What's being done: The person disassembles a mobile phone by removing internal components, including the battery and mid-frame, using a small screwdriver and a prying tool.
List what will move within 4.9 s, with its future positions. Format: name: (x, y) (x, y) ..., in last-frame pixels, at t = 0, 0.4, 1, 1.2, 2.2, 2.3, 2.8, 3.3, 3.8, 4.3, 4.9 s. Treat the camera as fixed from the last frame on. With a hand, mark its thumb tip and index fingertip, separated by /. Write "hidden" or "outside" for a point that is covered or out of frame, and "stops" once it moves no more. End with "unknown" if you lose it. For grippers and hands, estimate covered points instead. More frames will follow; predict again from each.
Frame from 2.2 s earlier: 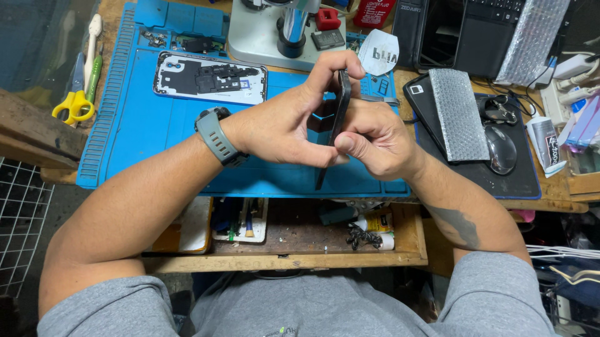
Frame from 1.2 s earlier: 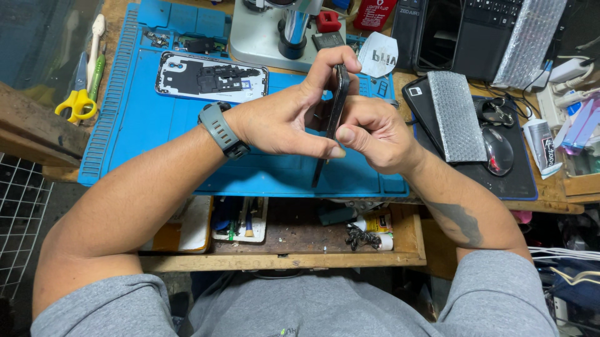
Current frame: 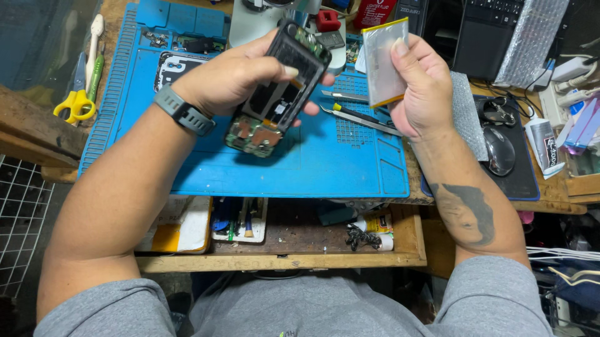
black phone mid-frame with circuit board: (278, 90) (274, 151) (276, 154) (276, 154) (276, 154) (276, 154) (276, 153) (287, 152) (318, 68) (308, 83) (313, 100)
silver phone battery with yellow edges: (387, 63) (381, 53) (345, 87) (344, 63) (231, 81) (226, 78) stops
left hand: (285, 76)/(317, 44) (295, 153)/(314, 130) (321, 82)/(326, 80) (320, 70)/(321, 66) (229, 59)/(228, 53) (222, 56)/(222, 51) (221, 60)/(219, 50) (249, 41)/(247, 35) (304, 132)/(322, 25) (264, 52)/(339, 34) (287, 45)/(350, 59)
right hand: (401, 40)/(390, 34) (399, 40)/(398, 46) (333, 108)/(337, 116) (370, 96)/(402, 34) (338, 99)/(338, 67) (330, 133)/(328, 90) (304, 197)/(279, 121) (311, 175)/(312, 131) (327, 128)/(366, 81) (319, 120)/(350, 84) (318, 96)/(330, 87)

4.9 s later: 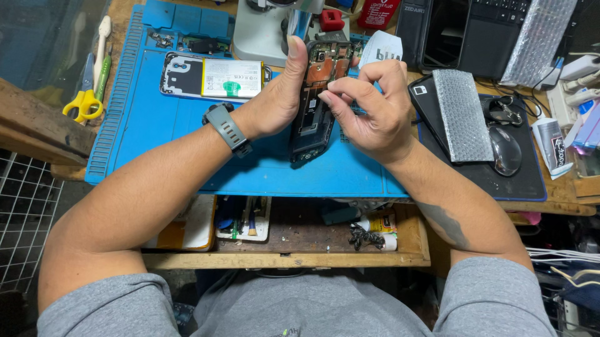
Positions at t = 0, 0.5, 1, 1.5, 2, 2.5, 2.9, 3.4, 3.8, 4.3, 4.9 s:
black phone mid-frame with circuit board: (318, 101) (318, 103) (319, 105) (321, 103) (323, 107) (318, 96) (314, 92) (318, 86) stops
left hand: (293, 47)/(355, 60) (294, 52)/(355, 59) (299, 55)/(356, 64) (300, 56)/(358, 58) (308, 70)/(366, 75) (297, 33)/(355, 55) (288, 22)/(334, 37) (283, 18)/(331, 22) (289, 24)/(330, 17) (290, 26)/(331, 18) (293, 28)/(336, 26)
right hand: (323, 97)/(335, 88) (324, 98)/(334, 87) (323, 99)/(340, 94) (319, 101)/(329, 90) (320, 104)/(334, 97) (326, 104)/(352, 83) (316, 102)/(325, 65) (324, 92)/(327, 65) (322, 95)/(330, 65) (321, 96)/(324, 65) (323, 94)/(335, 71)

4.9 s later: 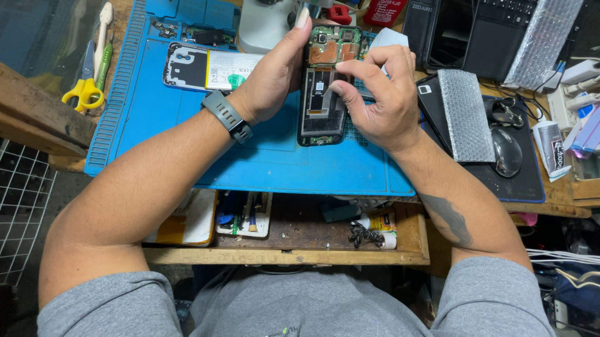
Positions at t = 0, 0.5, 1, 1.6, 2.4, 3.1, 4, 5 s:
black phone mid-frame with circuit board: (328, 83) (327, 84) (328, 84) (328, 85) (331, 89) (333, 93) (320, 83) (311, 81)
left hand: (303, 21)/(345, 22) (308, 24)/(348, 29) (307, 25)/(346, 28) (306, 26)/(344, 28) (303, 25)/(348, 17) (312, 39)/(346, 10) (298, 19)/(335, 6) (288, 16)/(332, 16)
right hand: (330, 91)/(343, 68) (332, 87)/(342, 69) (328, 88)/(339, 67) (320, 95)/(333, 79) (321, 96)/(334, 71) (332, 88)/(334, 82) (314, 149)/(317, 145) (320, 134)/(320, 128)

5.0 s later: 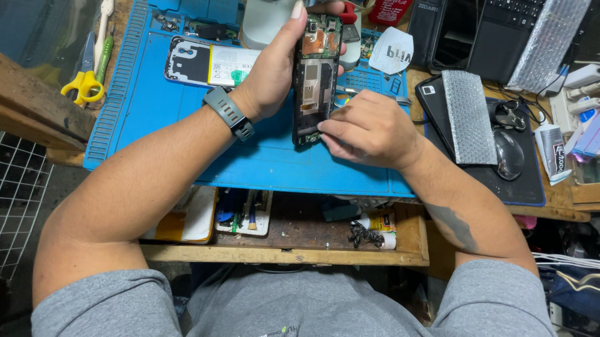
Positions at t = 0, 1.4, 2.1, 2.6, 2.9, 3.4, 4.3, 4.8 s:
black phone mid-frame with circuit board: (316, 80) (317, 81) (318, 82) (317, 83) (327, 83) (340, 91) (349, 94) (352, 65)
left hand: (294, 13)/(338, 13) (294, 16)/(339, 13) (292, 14)/(342, 12) (293, 18)/(342, 12) (321, 35)/(349, 5) (345, 76)/(361, 27) (329, 148)/(352, 98) (341, 120)/(352, 64)
right hand: (323, 133)/(324, 127) (319, 143)/(328, 124) (314, 149)/(324, 125) (316, 152)/(327, 124) (331, 103)/(359, 69) (333, 116)/(346, 75) (336, 117)/(356, 74) (361, 92)/(386, 32)

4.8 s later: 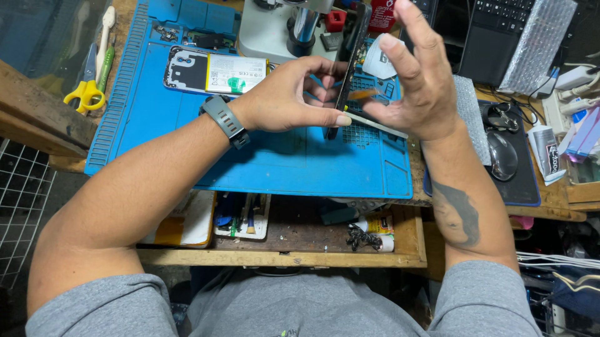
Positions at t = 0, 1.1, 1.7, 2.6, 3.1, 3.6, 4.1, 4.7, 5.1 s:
black phone mid-frame with circuit board: (349, 71) (359, 77) (363, 71) (365, 73) (366, 73) (368, 75) (373, 78) (374, 81) (367, 78)
left hand: (339, 125)/(349, 70) (346, 126)/(341, 76) (347, 129)/(342, 69) (348, 128)/(345, 70) (348, 131)/(343, 69) (347, 131)/(346, 68) (345, 134)/(347, 69) (350, 116)/(354, 61) (337, 74)/(352, 59)
right hand: (359, 97)/(381, 39) (334, 148)/(368, 43) (364, 103)/(406, 24) (357, 98)/(395, 27) (361, 94)/(397, 31) (368, 87)/(400, 35) (384, 74)/(405, 49) (355, 90)/(412, 55) (363, 78)/(422, 15)

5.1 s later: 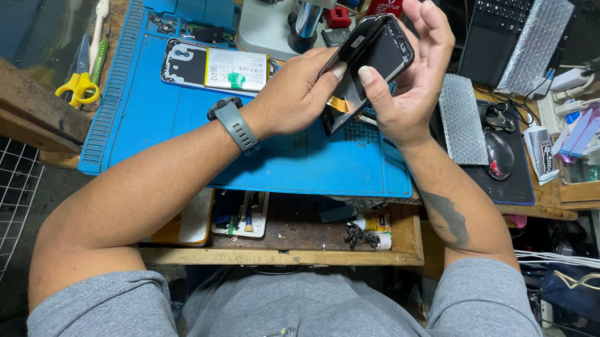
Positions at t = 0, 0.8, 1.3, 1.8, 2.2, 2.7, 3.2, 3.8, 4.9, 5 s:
black phone mid-frame with circuit board: (368, 75) (371, 83) (372, 86) (372, 80) (373, 80) (373, 81) (373, 81) (377, 85) (397, 75) (392, 78)
phone display panel with orange flex cable: (343, 58) (335, 52) (329, 59) (330, 60) (331, 60) (332, 63) (329, 63) (338, 67) (317, 56) (313, 52)
left hand: (338, 70)/(353, 55) (328, 58)/(340, 67) (335, 61)/(341, 67) (336, 60)/(331, 72) (336, 61)/(328, 77) (336, 62)/(329, 76) (335, 66)/(323, 84) (350, 70)/(347, 71) (332, 45)/(336, 10) (320, 41)/outside
right hand: (364, 75)/(425, 12) (382, 71)/(395, 24) (397, 66)/(393, 23) (379, 56)/(383, 18) (381, 55)/(377, 39) (381, 55)/(379, 34) (381, 57)/(380, 29) (384, 49)/(374, 33) (422, 32)/(399, 36) (417, 33)/(395, 37)

